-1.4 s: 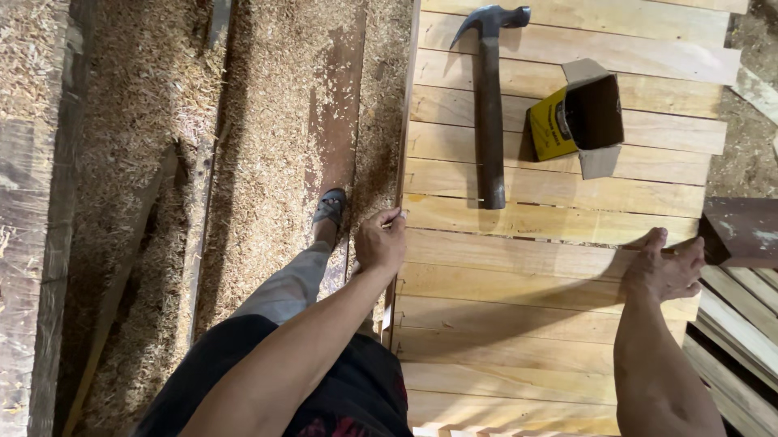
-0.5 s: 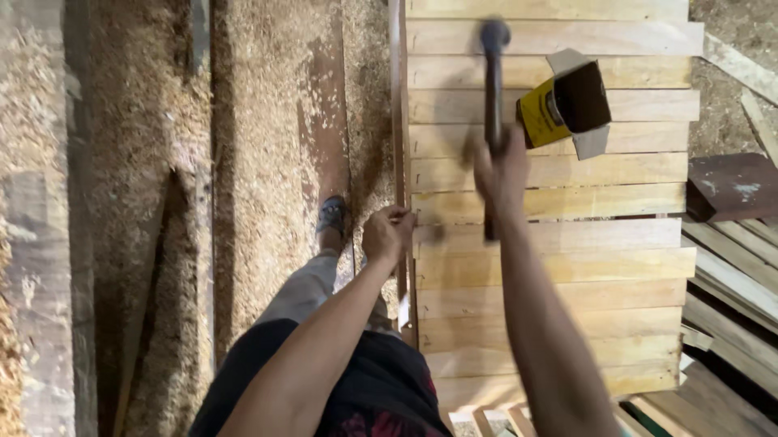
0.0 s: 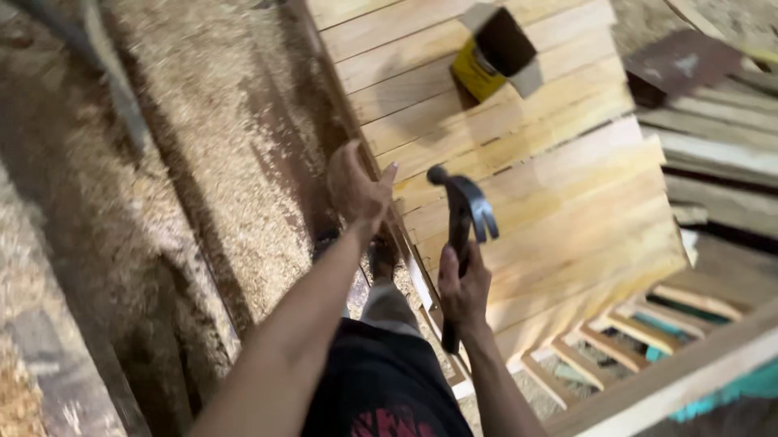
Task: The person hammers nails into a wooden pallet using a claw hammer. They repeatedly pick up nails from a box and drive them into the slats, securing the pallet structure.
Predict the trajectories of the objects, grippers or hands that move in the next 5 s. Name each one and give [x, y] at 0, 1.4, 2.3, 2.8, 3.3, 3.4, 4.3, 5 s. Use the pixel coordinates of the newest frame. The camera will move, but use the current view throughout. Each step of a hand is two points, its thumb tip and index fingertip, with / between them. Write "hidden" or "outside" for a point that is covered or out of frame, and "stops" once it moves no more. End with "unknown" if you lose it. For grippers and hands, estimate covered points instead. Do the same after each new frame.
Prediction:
claw hammer with dark handle: [459, 240] [401, 277] [397, 284] [482, 292] [475, 299] stops
left hand: [394, 165]/[357, 141] [413, 194]/[440, 183] [413, 200]/[441, 187] [431, 230]/[468, 217] [425, 235]/[462, 221] stops
right hand: [448, 247]/[448, 254] [388, 279]/[392, 284] [380, 285]/[378, 284] [465, 294]/[489, 298] [388, 260]/[418, 246] [391, 262]/[419, 247] [386, 258]/[412, 243] [387, 259]/[411, 245]

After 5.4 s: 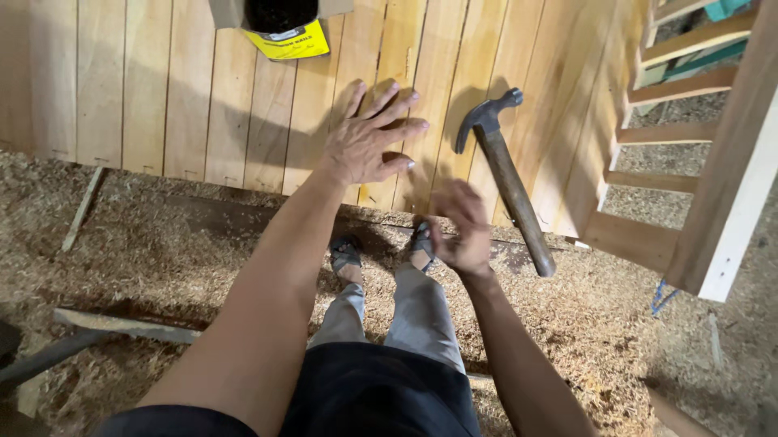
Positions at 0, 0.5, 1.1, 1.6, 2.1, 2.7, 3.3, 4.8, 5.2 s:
claw hammer with dark handle: [507, 177] [503, 189] [445, 251] [441, 249] [447, 251] [477, 228] [538, 143] stops
left hand: [415, 169]/[425, 125] [415, 166]/[422, 125] [413, 163]/[423, 122] [412, 165]/[425, 118] [413, 163]/[423, 121] [412, 169]/[425, 120] [440, 184]/[460, 130] stops
right hand: [428, 214]/[431, 199] [500, 211]/[509, 211] [444, 266]/[432, 273] [437, 260]/[426, 268] [440, 266]/[430, 273] [463, 260]/[462, 264] [478, 191]/[491, 170] [437, 218]/[446, 193] [453, 214]/[459, 190]

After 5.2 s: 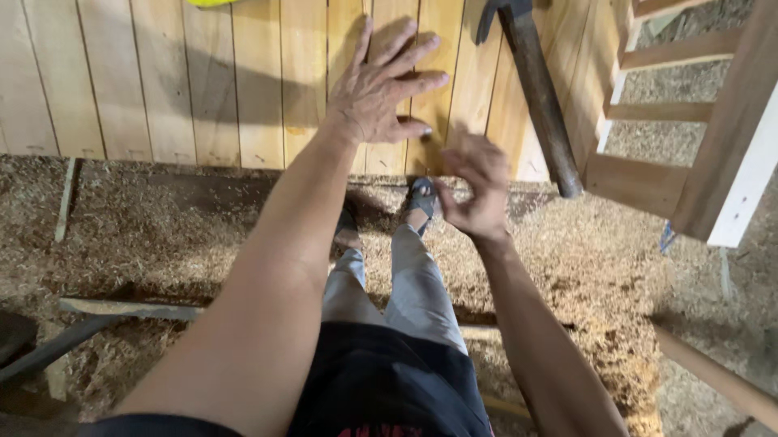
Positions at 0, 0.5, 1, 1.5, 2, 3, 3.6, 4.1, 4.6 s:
claw hammer with dark handle: [535, 83] [532, 107] [452, 249] [531, 146] [546, 85] [546, 85] [546, 85] [546, 85] [540, 82]
left hand: [426, 137]/[444, 79] [428, 137]/[444, 76] [431, 138]/[447, 72] [452, 150]/[476, 86] [450, 150]/[472, 92] stops
right hand: [443, 175]/[447, 148] [522, 141]/[525, 149] [444, 270]/[453, 268] [516, 186]/[530, 185] [524, 128]/[550, 98] [444, 180]/[451, 154] [447, 180]/[451, 157] [445, 180]/[449, 156] [525, 128]/[559, 103]

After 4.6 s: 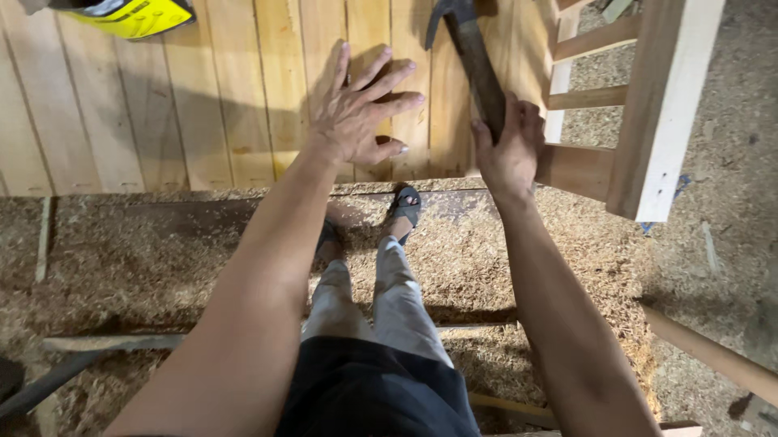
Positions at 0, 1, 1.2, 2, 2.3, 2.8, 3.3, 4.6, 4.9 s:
claw hammer with dark handle: [481, 80] [443, 239] [449, 236] [441, 238] [483, 212] [494, 173] [484, 150] [468, 156] [471, 154]
left hand: [404, 154]/[419, 99] [399, 162]/[415, 94] [403, 161]/[419, 95] [402, 162]/[420, 96] [425, 143]/[428, 94] [433, 164]/[439, 121] [431, 160]/[438, 118] [432, 169]/[451, 117] [432, 170]/[448, 113]
right hand: [477, 126]/[506, 99] [436, 258]/[439, 249] [440, 255]/[445, 240] [441, 264]/[442, 240] [468, 235]/[469, 230] [459, 198]/[487, 190] [443, 179]/[481, 166] [441, 188]/[477, 164] [441, 185]/[477, 164]

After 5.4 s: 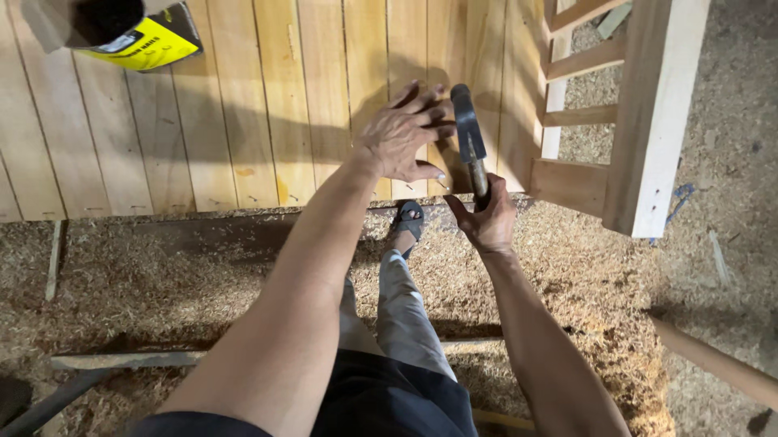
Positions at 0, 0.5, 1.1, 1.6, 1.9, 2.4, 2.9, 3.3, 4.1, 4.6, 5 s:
claw hammer with dark handle: [475, 163] [482, 155] [498, 66] [488, 90] [488, 90] [488, 90] [488, 90] [481, 92] [494, 198] [459, 248] [482, 254]
left hand: [438, 181]/[452, 128] [443, 178]/[458, 124] [447, 182]/[467, 125] [437, 186]/[460, 131] [434, 182]/[456, 128] [429, 177]/[453, 127] [428, 178]/[453, 128] [431, 179]/[452, 128] [436, 181]/[455, 128] [431, 178]/[453, 123] [457, 165]/[462, 113]
right hand: [446, 198]/[481, 180] [449, 191]/[482, 176] [493, 102]/[512, 74] [445, 206]/[453, 172] [438, 194]/[445, 176] [446, 195]/[447, 184] [446, 201]/[445, 185] [481, 126]/[502, 103] [472, 227]/[479, 228] [454, 263]/[460, 263] [470, 265]/[480, 267]

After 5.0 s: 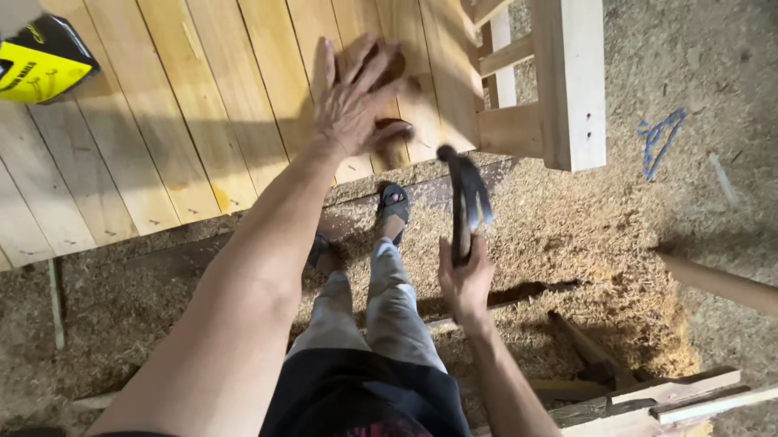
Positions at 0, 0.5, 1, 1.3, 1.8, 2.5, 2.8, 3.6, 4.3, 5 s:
claw hammer with dark handle: [462, 225] [470, 139] [448, 122] [449, 122] [447, 121] [468, 136] [500, 173] [452, 116] [454, 115] [482, 159]
left hand: [411, 136]/[405, 79] [409, 143]/[411, 84] [411, 141]/[415, 85] [410, 141]/[417, 84] [409, 142]/[415, 84] [409, 146]/[413, 87] [412, 145]/[415, 87] [412, 138]/[413, 88] [411, 136]/[408, 91] [416, 141]/[422, 86]
right hand: [446, 239]/[458, 239] [444, 167]/[458, 156] [434, 149]/[444, 147] [432, 150]/[443, 147] [432, 149]/[442, 149] [448, 162]/[458, 156] [476, 192]/[489, 205] [438, 147]/[448, 145] [435, 145]/[448, 143] [463, 182]/[471, 191]

